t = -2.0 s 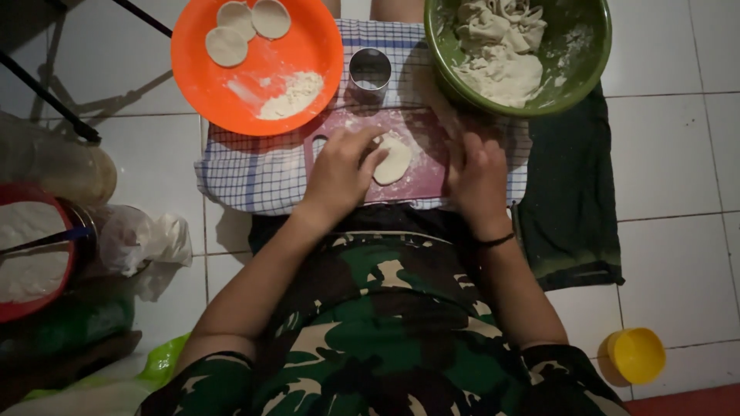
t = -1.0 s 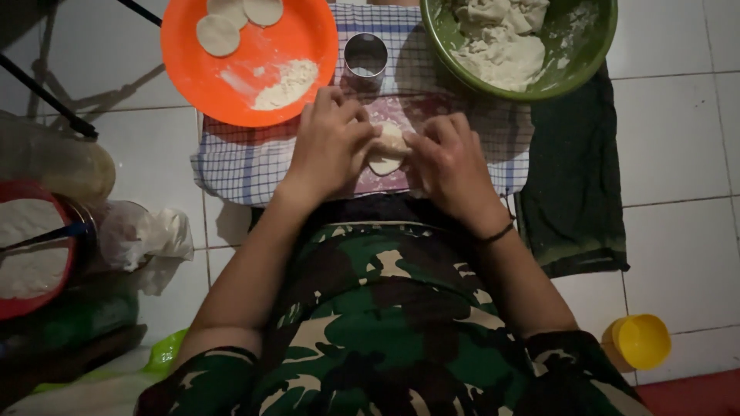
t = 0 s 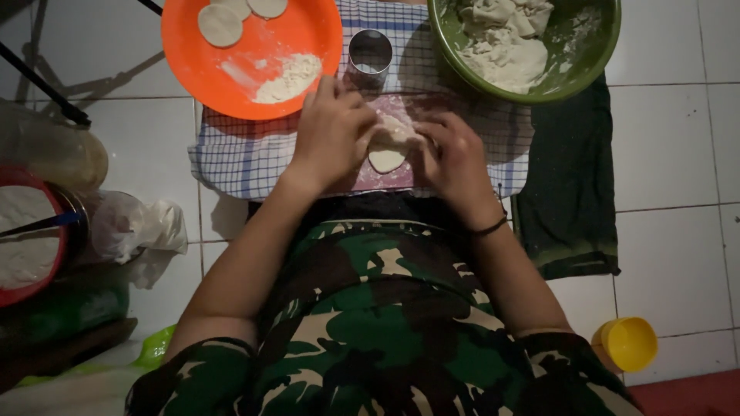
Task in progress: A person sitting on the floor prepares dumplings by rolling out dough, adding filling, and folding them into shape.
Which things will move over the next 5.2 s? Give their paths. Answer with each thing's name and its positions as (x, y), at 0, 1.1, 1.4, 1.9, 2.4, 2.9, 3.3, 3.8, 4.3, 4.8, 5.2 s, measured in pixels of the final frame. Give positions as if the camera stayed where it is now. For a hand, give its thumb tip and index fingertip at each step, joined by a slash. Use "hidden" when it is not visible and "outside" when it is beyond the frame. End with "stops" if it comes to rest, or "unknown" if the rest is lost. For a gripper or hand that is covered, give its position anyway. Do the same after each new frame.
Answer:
flat piece of white dough: (387, 150) (387, 150) (394, 139) (395, 141) (397, 148) (396, 143) (395, 149) (392, 147) (378, 144) (383, 146) (372, 145)
wooden rolling pin: (394, 134) (391, 135) (410, 131) (412, 136) (409, 128) (427, 114) (447, 119) (438, 112) (434, 114) (432, 118) (433, 109)
left hand: (381, 128)/(372, 122) (381, 130)/(376, 118) (393, 162)/(397, 150) (399, 164)/(389, 160) (396, 158)/(385, 161) (390, 146)/(395, 137) (399, 143)/(396, 121) (387, 139)/(389, 121) (374, 137)/(369, 116) (383, 149)/(379, 128) (361, 123)/(356, 114)
right hand: (417, 145)/(416, 126) (406, 150)/(400, 134) (412, 140)/(404, 131) (421, 152)/(416, 128) (425, 149)/(418, 120) (451, 134)/(448, 115) (475, 131)/(469, 144) (448, 139)/(458, 129) (435, 132)/(447, 125) (421, 133)/(447, 130) (431, 132)/(443, 127)

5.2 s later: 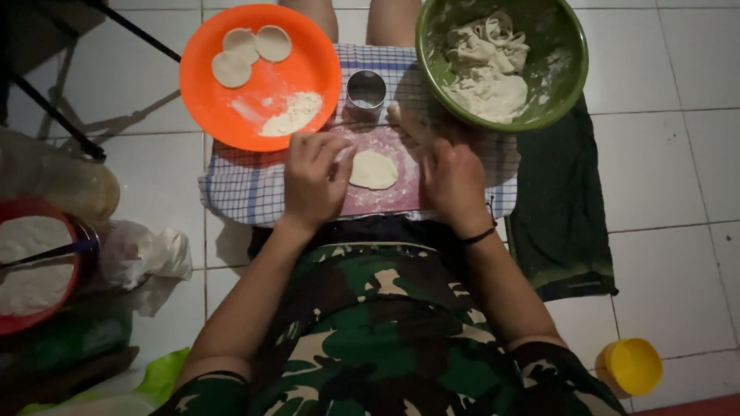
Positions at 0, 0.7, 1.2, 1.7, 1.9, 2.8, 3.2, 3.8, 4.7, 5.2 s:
flat piece of white dough: (372, 170) (372, 170) (372, 170) (372, 170) (372, 170) (372, 170) (372, 170) (390, 175) (385, 171) (385, 171)
wooden rolling pin: (425, 139) (432, 151) (432, 151) (432, 151) (432, 151) (432, 151) (432, 151) (434, 146) (391, 168) (388, 153)
left hand: (359, 152)/(355, 143) (320, 147)/(322, 147) (314, 147)/(320, 143) (301, 144)/(306, 138) (302, 141)/(311, 135) (334, 140)/(339, 140) (333, 140)/(341, 142) (400, 197)/(392, 162) (378, 172)/(371, 167) (373, 145)/(370, 145)
right hand: (425, 159)/(436, 155) (313, 117)/(318, 108) (311, 106)/(307, 103) (312, 109)/(315, 102) (362, 145)/(364, 139) (363, 198)/(357, 177) (370, 203)/(364, 180) (437, 165)/(444, 156) (406, 176)/(396, 168) (407, 160)/(411, 160)

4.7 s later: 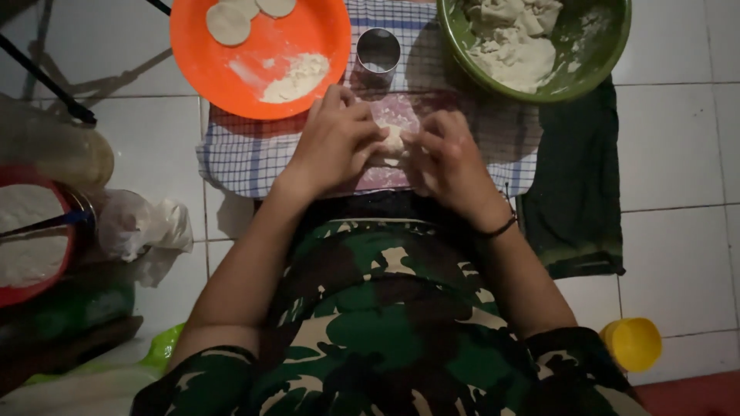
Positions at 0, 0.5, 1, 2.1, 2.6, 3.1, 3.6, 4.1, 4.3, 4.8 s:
wooden rolling pin: (399, 142) (395, 126) (397, 130) (402, 162) (400, 132) (398, 125) (397, 150) (399, 169) (425, 149) (471, 108)
left hand: (384, 145)/(377, 141) (380, 116)/(376, 116) (381, 133)/(376, 126) (397, 163)/(384, 173) (375, 123)/(378, 126) (377, 101)/(375, 100) (379, 154)/(370, 154) (380, 180)/(374, 166) (347, 111)/(349, 105) (400, 144)/(394, 131)
right hand: (414, 151)/(404, 142) (415, 134)/(420, 134) (413, 136)/(413, 133) (412, 171)/(412, 173) (425, 135)/(415, 128) (422, 119)/(416, 105) (418, 154)/(416, 144) (421, 174)/(416, 173) (447, 171)/(444, 159) (476, 129)/(483, 137)

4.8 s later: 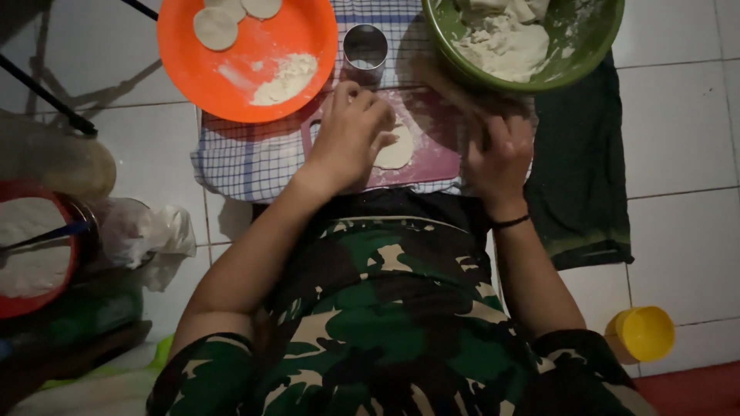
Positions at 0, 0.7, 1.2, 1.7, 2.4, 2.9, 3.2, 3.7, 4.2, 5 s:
flat piece of white dough: (392, 146) (388, 150) (382, 149) (376, 151) (378, 129) (376, 131) stops
metal ring cutter: (364, 50) (364, 50) (364, 50) (364, 50) (364, 50) (366, 51) (367, 53) (378, 121) stops
left hand: (394, 138)/(387, 125) (385, 127)/(391, 117) (376, 138)/(379, 124) (357, 152)/(372, 141) (367, 119)/(369, 102) (359, 126)/(363, 104) (347, 93)/(348, 81) (339, 94)/(345, 83) (351, 98)/(355, 87) (377, 120)/(373, 100)
right hand: (469, 119)/(477, 127) (398, 144)/(404, 138) (399, 143)/(401, 136) (390, 156)/(392, 150) (399, 122)/(403, 111) (367, 90)/(375, 46) (363, 80)/(377, 65) (380, 145)/(396, 108) (377, 146)/(393, 110) (382, 132)/(392, 100)

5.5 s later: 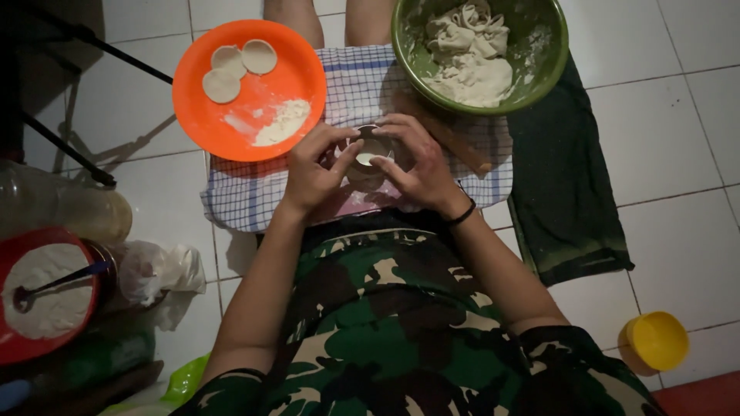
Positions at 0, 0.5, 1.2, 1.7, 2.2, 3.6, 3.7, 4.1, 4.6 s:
right hand: (371, 161)/(375, 132) (371, 159)/(372, 134) (373, 158)/(375, 134) (375, 157)/(377, 132) (375, 157)/(376, 132) (374, 158)/(376, 132) (374, 159)/(376, 133) (372, 160)/(373, 133) (382, 142)/(375, 124)

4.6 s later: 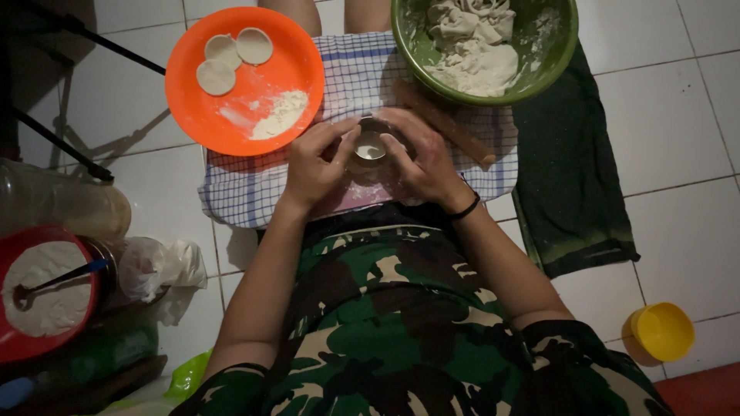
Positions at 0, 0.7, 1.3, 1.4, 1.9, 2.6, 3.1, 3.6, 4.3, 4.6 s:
right hand: (381, 137)/(374, 119) (377, 136)/(379, 125) (379, 135)/(382, 136) stops

